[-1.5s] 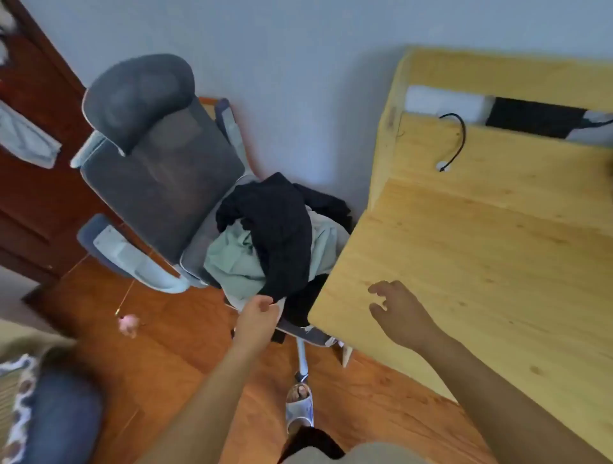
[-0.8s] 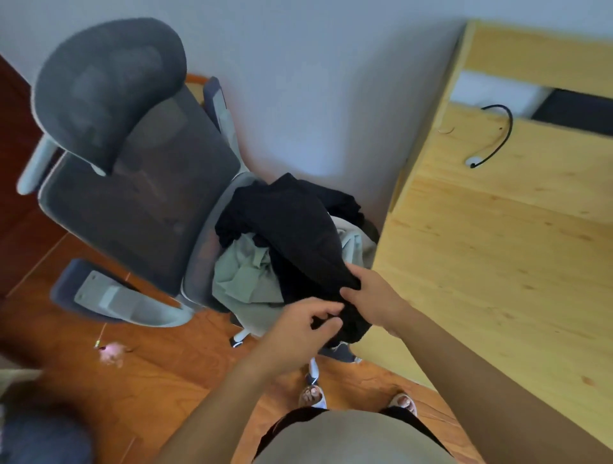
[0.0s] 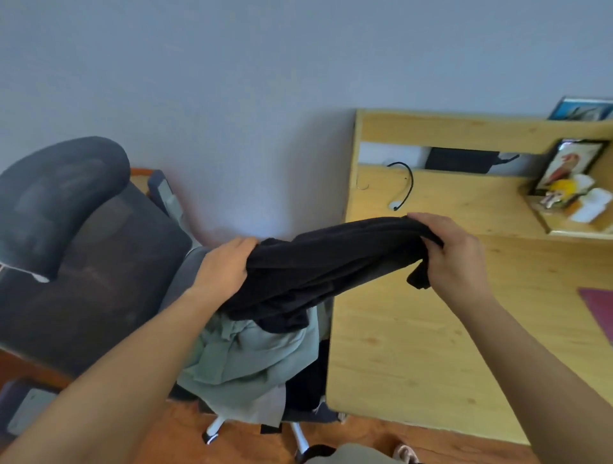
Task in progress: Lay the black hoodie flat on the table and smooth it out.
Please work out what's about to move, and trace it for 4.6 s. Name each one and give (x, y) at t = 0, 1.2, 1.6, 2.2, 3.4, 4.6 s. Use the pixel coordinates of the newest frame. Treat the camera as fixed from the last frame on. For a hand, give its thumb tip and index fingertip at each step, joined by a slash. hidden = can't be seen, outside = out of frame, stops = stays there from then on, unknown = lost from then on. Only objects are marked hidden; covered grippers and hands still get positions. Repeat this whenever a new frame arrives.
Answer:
black hoodie: (321, 263) outside (557, 389) (576, 388) (517, 345) (501, 351)
left hand: (238, 262)/(255, 243) (532, 162)/(549, 151) outside (468, 384)/(474, 392) (416, 398)/(405, 393) (390, 285)/(375, 277)
right hand: (432, 238)/(408, 216) outside outside outside outside (501, 346)/(494, 322)

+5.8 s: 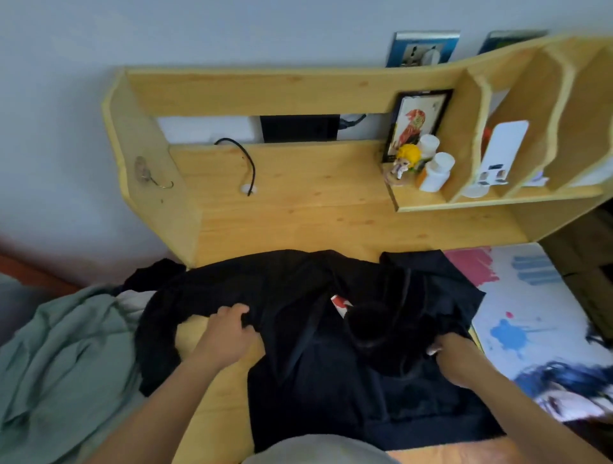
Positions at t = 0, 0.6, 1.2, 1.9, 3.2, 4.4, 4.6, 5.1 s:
black hoodie: (335, 340) (345, 350) (343, 339) (349, 331) (301, 326) (287, 324) (297, 313) (286, 316)
left hand: (250, 324)/(246, 307) (359, 338)/(368, 275) (265, 278)/(265, 273) (210, 327)/(200, 301) (65, 375)/(56, 363) outside (12, 369)/(3, 360) (115, 325)/(108, 298)
right hand: (447, 354)/(427, 350) (388, 313)/(364, 311) (384, 210)/(375, 212) (369, 306)/(371, 271) (230, 286)/(226, 268) (251, 308)/(241, 274) (233, 300)/(235, 271) (248, 266)/(257, 238)

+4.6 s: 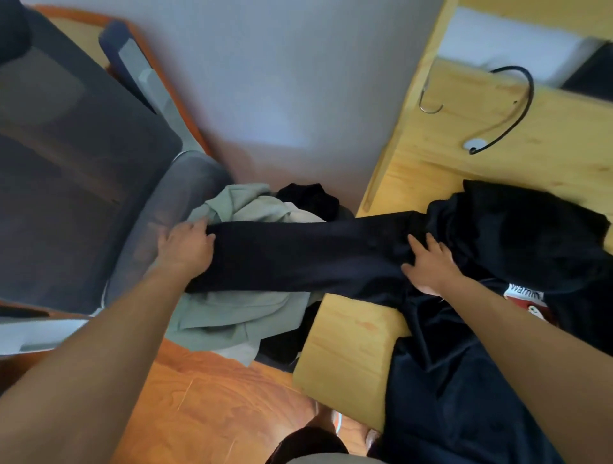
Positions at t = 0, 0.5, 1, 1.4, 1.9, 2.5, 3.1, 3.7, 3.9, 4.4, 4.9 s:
black hoodie: (488, 320) (470, 316) (491, 347) (493, 332) (502, 351) (508, 358) (557, 389) (555, 395) (558, 393) outside outside
left hand: (207, 235)/(200, 223) (300, 238)/(299, 209) (437, 290)/(430, 260) (442, 247)/(434, 219) (415, 381)/(406, 343) (407, 397)/(415, 362) outside/(525, 446) outside/(547, 445) outside/(558, 436) outside outside
right hand: (403, 264)/(412, 233) (426, 234)/(446, 207) (543, 351)/(558, 316) (593, 366)/(587, 350) outside outside outside outside outside outside outside

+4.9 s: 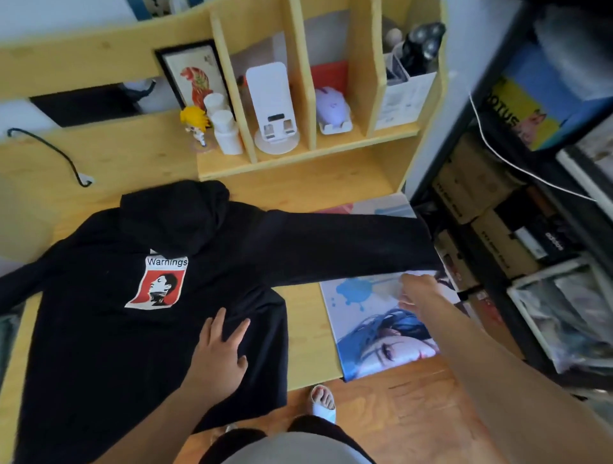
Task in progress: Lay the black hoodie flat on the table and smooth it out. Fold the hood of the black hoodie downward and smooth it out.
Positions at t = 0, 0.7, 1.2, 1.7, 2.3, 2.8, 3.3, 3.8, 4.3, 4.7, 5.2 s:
black hoodie: (170, 314) (167, 317) (155, 322) (150, 326) (189, 288) (178, 289) (155, 311) (154, 325) (166, 320) (124, 315) (136, 325)
left hand: (244, 353)/(245, 314) (249, 382)/(252, 348) (102, 431)/(93, 396) (100, 335)/(107, 316) (124, 260)/(114, 242) (111, 300)/(109, 277) (59, 393)/(46, 371) (16, 417)/(11, 431) (88, 301)/(85, 303) (46, 326)/(75, 306) (100, 356)/(107, 367)
right hand: (402, 279)/(406, 284) (416, 246)/(421, 253) (273, 355)/(280, 318) (235, 294)/(239, 274) (221, 223)/(231, 203) (195, 222)/(193, 208) (204, 332)/(207, 314) (289, 370)/(303, 370) (192, 278)/(222, 268) (170, 276)/(166, 271) (146, 353)/(155, 352)

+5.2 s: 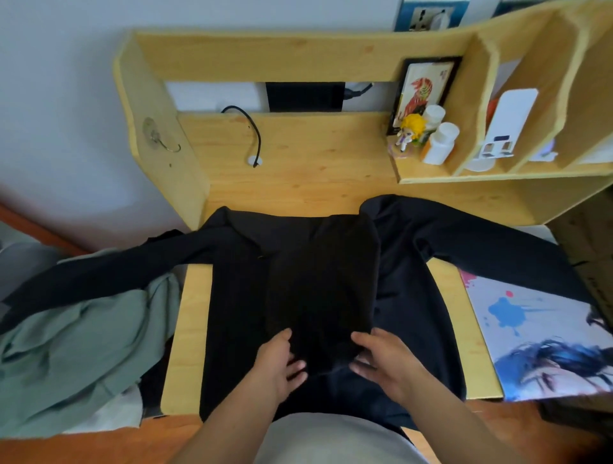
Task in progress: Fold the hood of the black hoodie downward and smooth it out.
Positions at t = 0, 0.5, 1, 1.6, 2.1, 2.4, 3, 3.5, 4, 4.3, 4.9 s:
black hoodie: (324, 308) (325, 313) (327, 312) (333, 317) (333, 294) (334, 289) (334, 300) (331, 308) (328, 311) (329, 312) (337, 316)
left hand: (292, 330)/(289, 341) (278, 333)/(278, 328) (263, 332)/(256, 338) (319, 285)/(309, 303) (336, 179)/(326, 162) (296, 151)/(307, 151) (259, 228)/(272, 232) (274, 331)/(272, 335) (299, 346)/(298, 346) (284, 333)/(289, 324) (275, 288)/(275, 267)
right hand: (351, 337)/(349, 337) (382, 326)/(367, 333) (364, 318)/(359, 341) (359, 342)/(367, 298) (378, 150)/(381, 161) (386, 158)/(389, 156) (409, 244)/(394, 233) (395, 353)/(394, 362) (372, 331)/(385, 326) (383, 290)/(373, 292) (404, 245)/(401, 234)

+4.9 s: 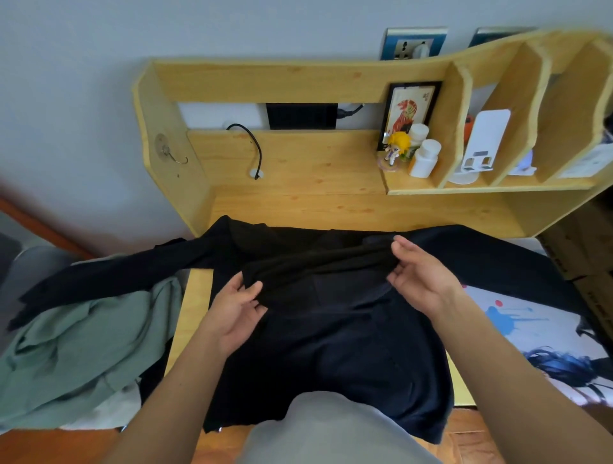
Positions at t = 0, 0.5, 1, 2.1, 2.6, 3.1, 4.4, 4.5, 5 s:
black hoodie: (326, 316) (320, 312) (323, 315) (321, 316) (321, 313) (317, 288) stops
left hand: (267, 287)/(268, 269) (335, 326)/(330, 309) (300, 292)/(302, 299) (249, 310)/(252, 303) (238, 282)/(248, 282) (257, 225)/(252, 229) (265, 249)/(267, 253) (268, 254)/(270, 252) (285, 262)/(279, 267)
right hand: (386, 249)/(385, 240) (372, 271)/(368, 259) (377, 270)/(374, 262) (375, 305)/(374, 304) (392, 273)/(388, 279) (362, 210)/(358, 214) (372, 241)/(371, 237) (372, 250)/(369, 241) (353, 259)/(365, 260)

